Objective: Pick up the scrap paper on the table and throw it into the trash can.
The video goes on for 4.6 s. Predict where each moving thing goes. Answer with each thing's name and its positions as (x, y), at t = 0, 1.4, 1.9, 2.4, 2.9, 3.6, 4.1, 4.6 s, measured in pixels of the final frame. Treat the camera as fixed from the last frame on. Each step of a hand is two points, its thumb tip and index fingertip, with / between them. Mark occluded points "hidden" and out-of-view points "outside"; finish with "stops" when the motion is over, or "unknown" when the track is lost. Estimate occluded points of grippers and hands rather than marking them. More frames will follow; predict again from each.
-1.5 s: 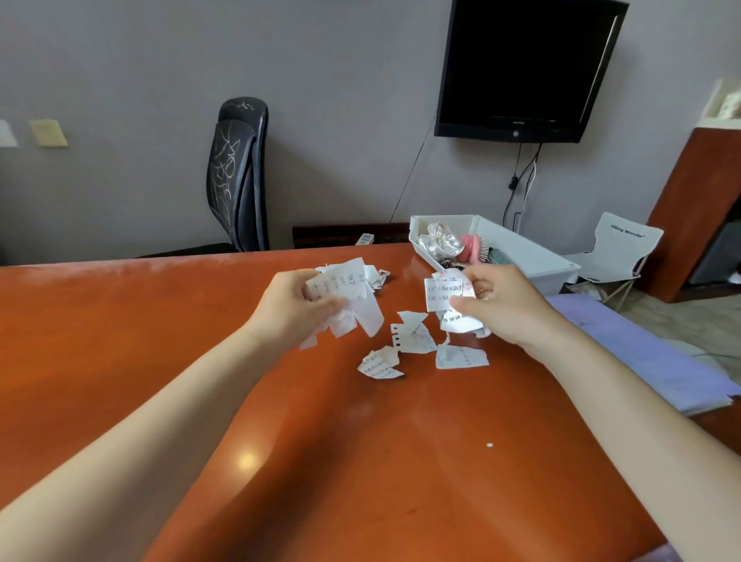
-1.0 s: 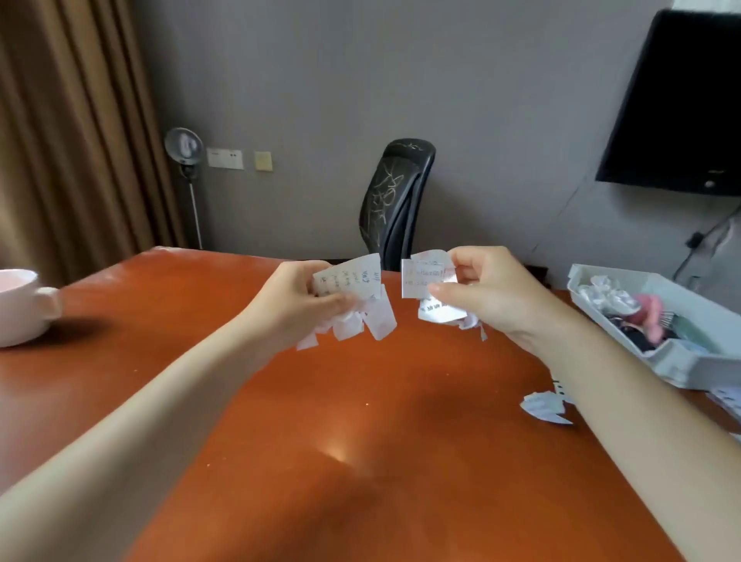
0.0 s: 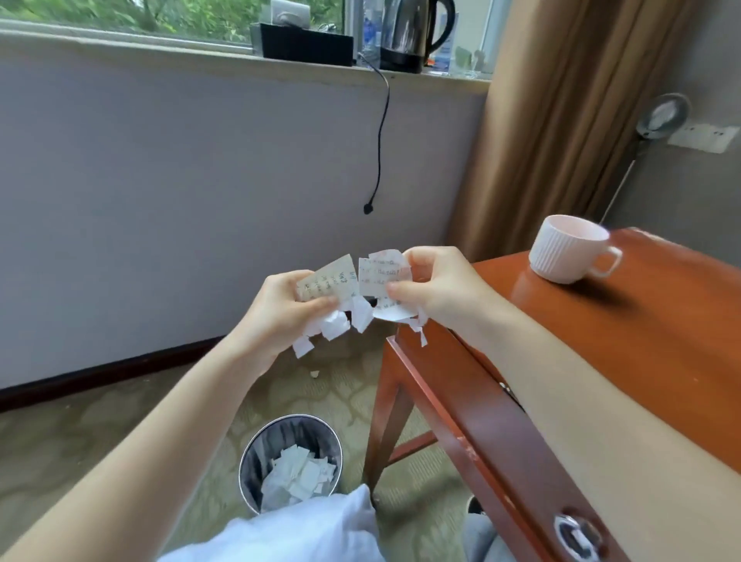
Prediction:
bunch of torn paper scraps with handwritten numbers: (331, 297) (277, 458) (290, 474) (290, 474) (290, 474) hidden hidden hidden
bunch of torn handwritten paper scraps: (388, 285) (301, 464) (311, 476) (311, 476) (311, 476) hidden hidden hidden
left hand: (336, 303)/(342, 297) (269, 449)/(272, 451) (281, 421)/(287, 425) (327, 362)/(334, 366) (592, 344)/(599, 356) unknown
right hand: (390, 285)/(384, 282) (308, 451)/(302, 447) (317, 425)/(315, 418) (349, 356)/(340, 351) (616, 342)/(586, 330) unknown

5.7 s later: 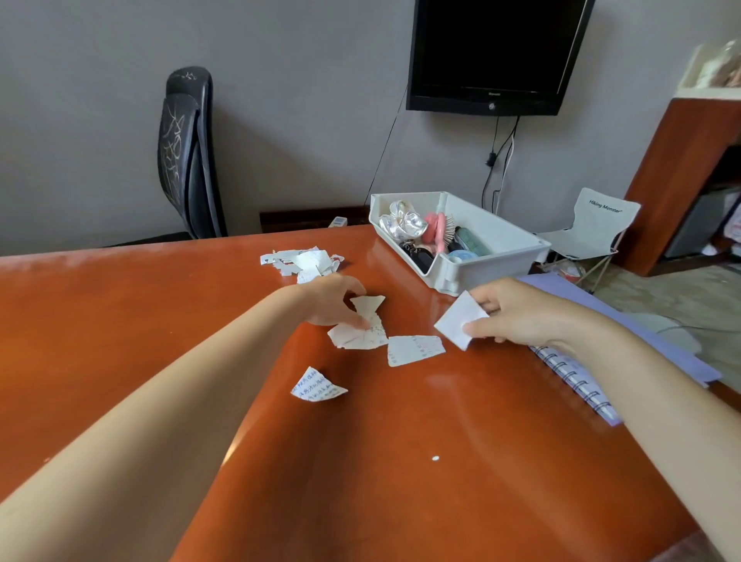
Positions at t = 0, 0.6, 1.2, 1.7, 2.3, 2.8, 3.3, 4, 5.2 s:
bunch of white notebook paper scraps: (360, 327) (354, 307) (348, 267) (355, 348) (341, 327) (316, 354) (319, 418) (291, 363) (293, 254)
small stack of white paper scraps: (461, 320) (413, 352) (415, 341) (413, 340) (415, 336) (391, 338) (378, 335) (375, 334) (307, 259)
left hand: (370, 322)/(368, 288) (359, 285)/(349, 297) (349, 253)/(347, 262) (350, 344)/(354, 330) (333, 327)/(317, 337) (308, 349)/(303, 362) (317, 406)/(319, 389) (276, 359)/(251, 364) (285, 257)/(272, 252)
right hand: (461, 328)/(447, 322) (418, 361)/(409, 332) (422, 347)/(429, 339) (423, 345)/(435, 342) (420, 338)/(424, 326) (402, 338)/(400, 338) (391, 337)/(399, 341) (386, 334)/(395, 335) (315, 271)/(327, 259)

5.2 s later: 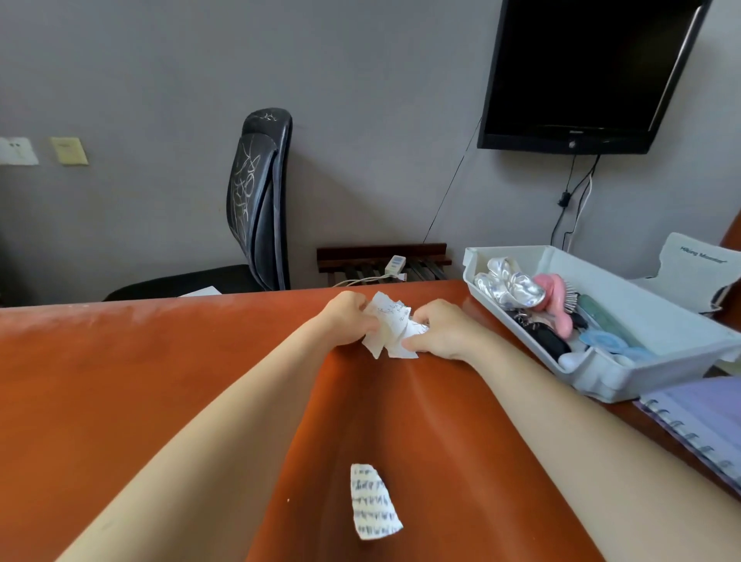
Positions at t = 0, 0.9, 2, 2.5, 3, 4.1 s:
bunch of white notebook paper scraps: (381, 322) (378, 339) (274, 437) (191, 495) outside hidden
small stack of white paper scraps: (406, 336) (407, 345) (388, 502) (360, 500) (136, 509) hidden
left hand: (370, 323)/(359, 320) (383, 340)/(369, 322) (269, 413)/(250, 454) (181, 475)/(154, 524) outside unknown
right hand: (408, 345)/(428, 334) (409, 354)/(402, 320) (405, 498)/(422, 496) (384, 488)/(365, 489) (132, 507)/(151, 489) unknown

